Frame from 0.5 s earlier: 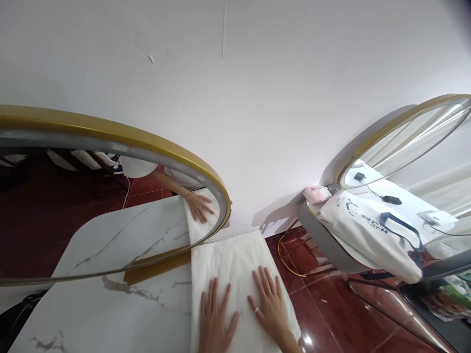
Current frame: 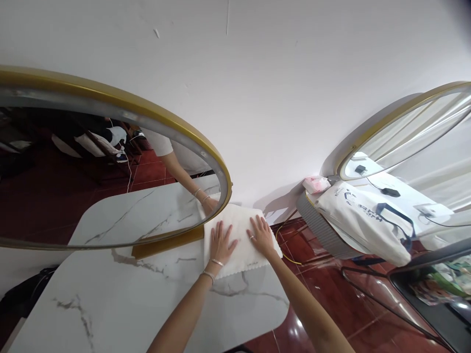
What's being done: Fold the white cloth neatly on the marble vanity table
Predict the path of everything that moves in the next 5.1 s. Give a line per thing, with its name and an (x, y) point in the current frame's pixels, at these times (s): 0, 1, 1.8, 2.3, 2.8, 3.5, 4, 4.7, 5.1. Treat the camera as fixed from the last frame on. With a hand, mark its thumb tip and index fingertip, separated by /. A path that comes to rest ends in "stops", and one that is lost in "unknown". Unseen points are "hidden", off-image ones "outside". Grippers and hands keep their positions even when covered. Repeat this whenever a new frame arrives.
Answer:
white cloth with scalloped edges: (240, 241) (232, 289) (178, 296) (198, 293) (127, 331) (113, 327) (117, 293) (105, 303) (102, 301)
left hand: (236, 241)/(232, 227) (201, 244)/(202, 237) (169, 269)/(167, 252) (218, 253)/(216, 238) (162, 271)/(158, 253) (118, 282)/(119, 265) (115, 252)/(118, 242) (112, 261)/(110, 248) (86, 286)/(88, 268)
right hand: (249, 231)/(251, 219) (245, 291)/(250, 268) (180, 339)/(180, 301) (209, 320)/(210, 291) outside/(142, 321) (128, 292)/(130, 268) (125, 252)/(135, 240) (116, 272)/(122, 252) (115, 265)/(123, 254)

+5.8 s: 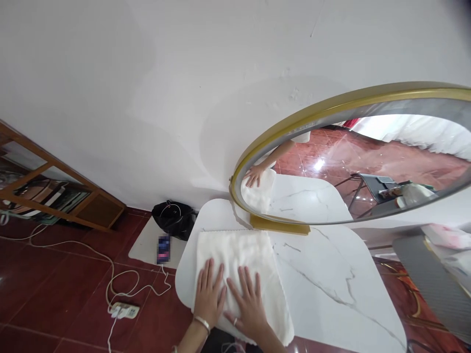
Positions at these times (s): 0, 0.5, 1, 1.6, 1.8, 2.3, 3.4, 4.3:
white cloth with scalloped edges: (237, 277) (232, 251) (224, 263) (294, 268) (292, 267) (349, 269) (418, 178) (388, 188)
left hand: (222, 285)/(223, 265) (220, 241)/(222, 227) (208, 273)/(207, 257) (276, 257)/(275, 248) unknown
right hand: (228, 311)/(228, 280) (224, 254)/(225, 236) (217, 297)/(216, 268) (281, 291)/(283, 272) (278, 288)/(279, 273) (343, 271)/(329, 257) (458, 146)/outside (443, 171)/outside

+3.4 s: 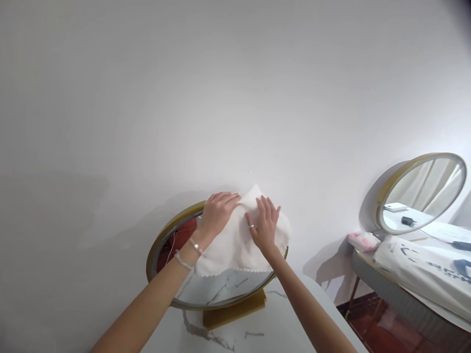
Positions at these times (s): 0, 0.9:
white cloth with scalloped edges: (239, 237) (253, 242)
left hand: (238, 204)/(241, 199) (267, 210)/(272, 211)
right hand: (249, 214)/(255, 199) (268, 221)/(282, 210)

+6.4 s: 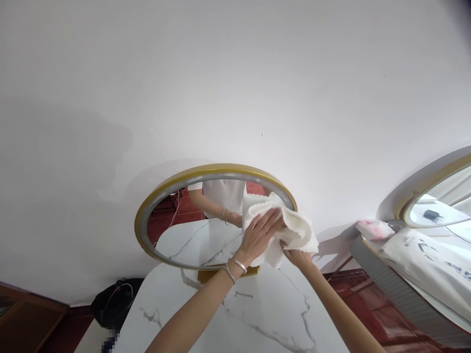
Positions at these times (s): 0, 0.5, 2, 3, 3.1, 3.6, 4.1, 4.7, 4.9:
white cloth with scalloped edges: (280, 230) (246, 272) (276, 349) (308, 348) (307, 342) (300, 333) (284, 300) (295, 322) (290, 306)
left hand: (268, 230)/(281, 220) (220, 277)/(226, 272) (217, 312)/(214, 312) (255, 284)/(262, 284) (255, 279)/(262, 275) (272, 302)/(271, 279) (272, 261)/(263, 253) (271, 279)/(272, 264) (277, 271)/(285, 262)

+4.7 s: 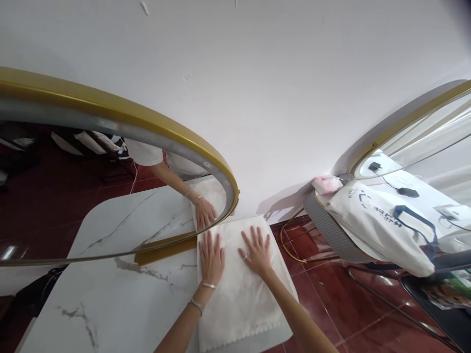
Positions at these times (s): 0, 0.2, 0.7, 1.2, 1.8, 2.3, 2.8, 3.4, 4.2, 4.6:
white cloth with scalloped edges: (239, 281) (238, 267) (245, 269) (243, 260) (247, 293) (244, 291) (219, 297) (214, 299) (162, 315) (186, 310)
left hand: (221, 247)/(223, 233) (228, 238)/(237, 228) (240, 278)/(236, 257) (241, 267)/(236, 248) (228, 296)/(227, 280) (215, 252)/(217, 239) (208, 260)/(199, 243) (226, 256)/(227, 241) (195, 270)/(203, 253) (205, 271)/(201, 251)
right hand: (241, 247)/(242, 230) (241, 233)/(241, 218) (258, 254)/(261, 237) (252, 249)/(258, 230) (261, 298)/(272, 276) (257, 293)/(265, 274) (227, 318)/(231, 287) (221, 322)/(225, 291) (174, 351)/(180, 313) (190, 338)/(197, 303)

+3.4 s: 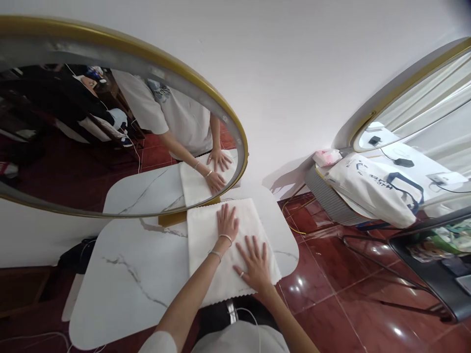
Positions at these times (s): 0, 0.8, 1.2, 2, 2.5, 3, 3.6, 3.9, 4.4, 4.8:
white cloth with scalloped edges: (227, 251) (185, 263) (204, 260) (153, 279) (147, 257) (146, 271) (145, 252) (134, 277) (146, 297) (140, 263)
left hand: (234, 220)/(234, 208) (208, 232)/(214, 218) (217, 231)/(213, 216) (153, 255)/(145, 238) (145, 230)/(140, 218) unknown
right hand: (234, 266)/(236, 244) (198, 286)/(200, 261) (210, 278)/(213, 254) (166, 260)/(163, 243) (153, 227)/(161, 216) (151, 242)/(155, 227) (144, 231)/(150, 216) (136, 254)/(140, 246) (145, 334)/(136, 308) (138, 274)/(135, 256)

